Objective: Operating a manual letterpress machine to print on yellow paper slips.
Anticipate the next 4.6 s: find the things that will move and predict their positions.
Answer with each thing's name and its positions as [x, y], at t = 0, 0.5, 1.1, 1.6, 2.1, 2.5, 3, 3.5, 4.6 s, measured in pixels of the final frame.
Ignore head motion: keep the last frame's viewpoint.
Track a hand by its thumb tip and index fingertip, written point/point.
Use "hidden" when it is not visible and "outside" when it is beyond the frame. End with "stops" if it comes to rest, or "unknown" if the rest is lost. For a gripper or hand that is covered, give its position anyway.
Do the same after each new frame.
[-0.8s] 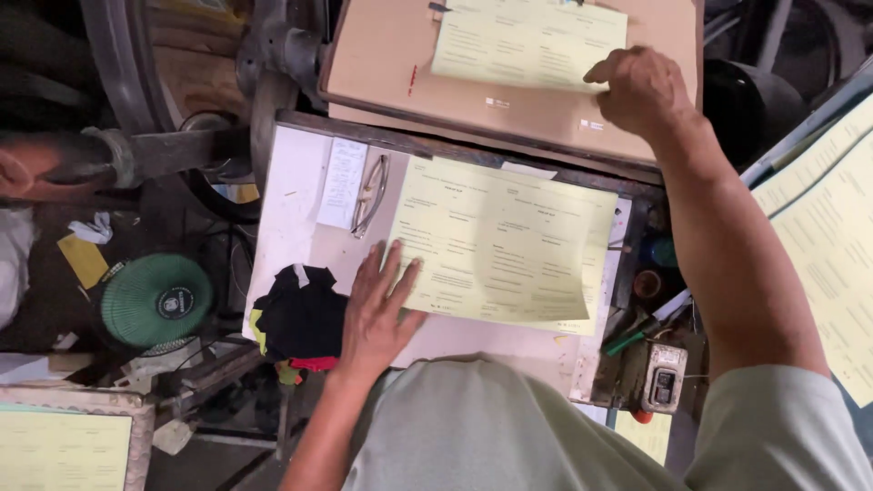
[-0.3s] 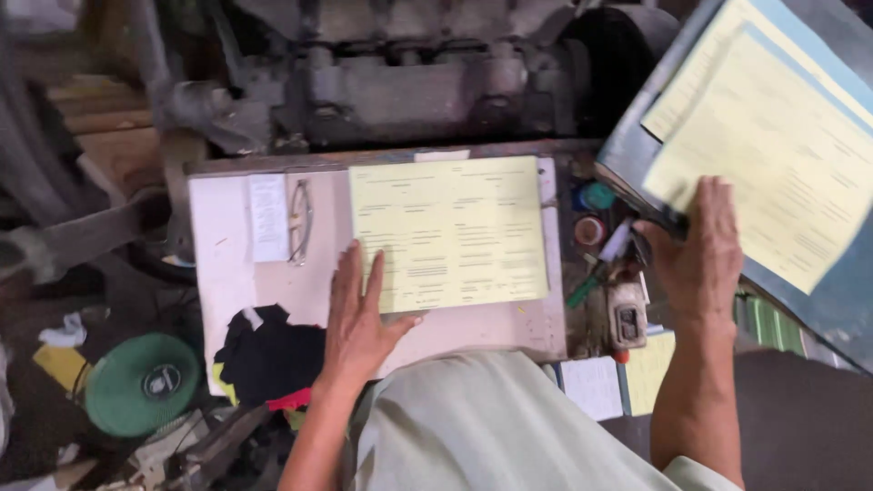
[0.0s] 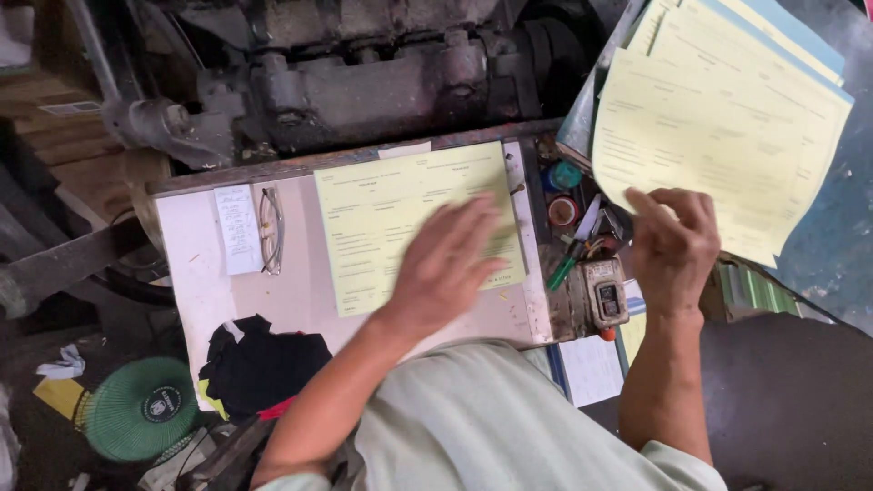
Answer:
yellow printed paper slip: [356, 35] [352, 32] [399, 238] [404, 222] [404, 236] [404, 236] [404, 236] hidden hidden
yellow printed paper slip: [709, 153] [558, 143] [377, 27] [373, 43] [368, 60] [364, 75] [392, 201] [411, 215] [523, 219]
yellow printed paper slip: hidden [685, 154] [685, 154] [685, 154] [658, 171] [559, 145] [361, 34] hidden [360, 63]
yellow printed paper slip: hidden hidden hidden hidden hidden [653, 139] [653, 139] [653, 139] [685, 133]
left hand: [503, 268]/[496, 218] [398, 144]/[367, 83] [342, 316]/[340, 287] [379, 313]/[338, 261] [518, 249]/[528, 216] [401, 152]/[368, 94] [309, 284]/[322, 263] [382, 319]/[338, 263] [369, 139]/[313, 71]
right hand: [640, 202]/[636, 191] [646, 205]/[626, 206] [456, 64]/[446, 53] [557, 183]/[577, 139] [633, 225]/[612, 215] [648, 202]/[626, 204] [452, 52]/[451, 50] [495, 152]/[510, 99] [718, 245]/[719, 216]

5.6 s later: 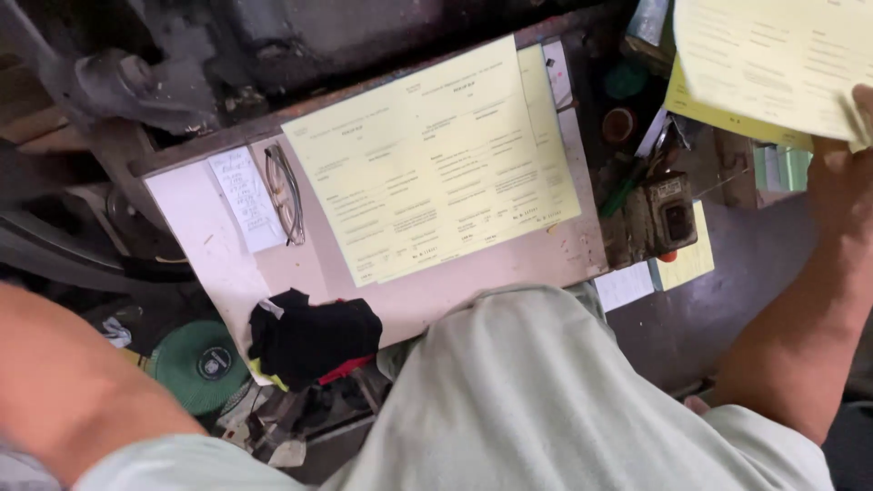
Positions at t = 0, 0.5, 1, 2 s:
yellow printed paper slip: [777, 55] [786, 50] outside [838, 32]
right hand: [831, 128]/[845, 108] [840, 144]/[821, 131] [799, 139]/[816, 134] [780, 166]/[820, 156]

